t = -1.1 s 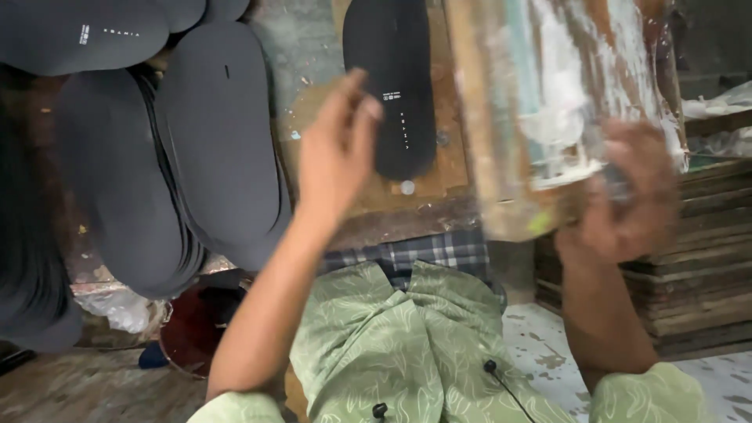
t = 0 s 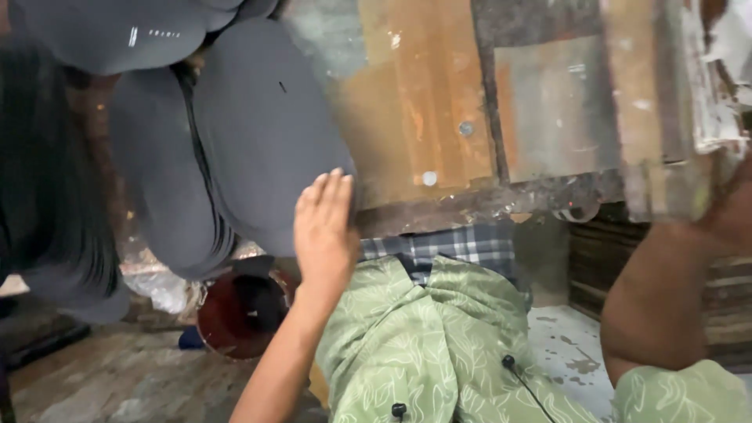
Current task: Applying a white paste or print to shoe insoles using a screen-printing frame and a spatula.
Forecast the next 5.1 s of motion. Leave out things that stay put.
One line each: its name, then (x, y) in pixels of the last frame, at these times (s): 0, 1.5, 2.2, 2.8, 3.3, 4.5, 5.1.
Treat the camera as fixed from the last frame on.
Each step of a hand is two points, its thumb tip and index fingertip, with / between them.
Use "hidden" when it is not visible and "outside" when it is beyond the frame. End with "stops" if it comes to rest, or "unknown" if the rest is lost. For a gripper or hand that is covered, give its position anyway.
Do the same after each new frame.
wooden screen-printing frame: (681, 88) (507, 91) (520, 77) (617, 75) (671, 74) (528, 97) (508, 85)
small paste-covered spatula: (731, 65) (431, 137) (460, 138) hidden hidden (492, 146) (411, 140)
black shoe insole: (274, 123) hidden (350, 58) (225, 40) (112, 23) stops
black shoe insole: hidden (219, 130) (219, 130) (219, 130) (241, 119) (371, 81) (371, 81)
left hand: (348, 221)/(348, 180) (383, 182)/(353, 150) (402, 174)/(393, 132) unknown
right hand: outside/(751, 149) (434, 152)/(417, 134) (492, 180)/(476, 159) unknown

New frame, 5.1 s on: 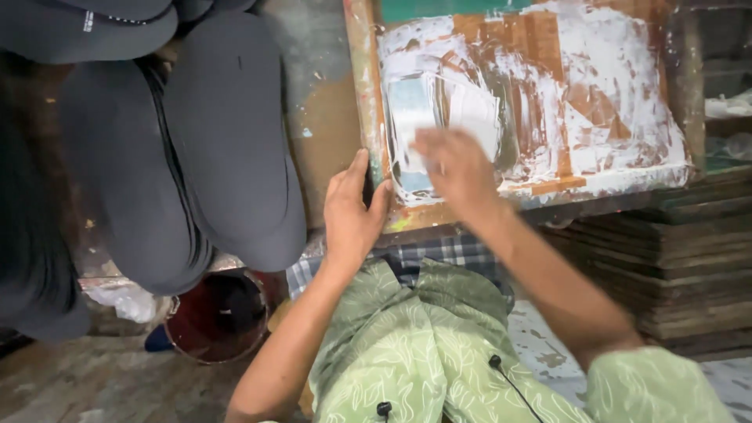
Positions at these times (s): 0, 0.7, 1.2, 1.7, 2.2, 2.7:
wooden screen-printing frame: (523, 94) (624, 107) (663, 112) (695, 116) (680, 163) (607, 119)
small paste-covered spatula: (421, 143) (688, 122) (718, 112) (743, 103) outside (620, 144)
black shoe insole: (428, 81) (428, 81) (222, 62) (126, 26) stops
black shoe insole: (227, 132) (227, 132) (227, 132) (267, 132) (418, 83) (437, 86)
left hand: (387, 187)/(360, 154) (380, 84)/(362, 73) (166, 25)/(150, 22) (322, 194)/(316, 177) (488, 176)/(461, 115) (467, 205)/(454, 138)
right hand: (426, 165)/(413, 146) (692, 191)/(716, 179) unknown

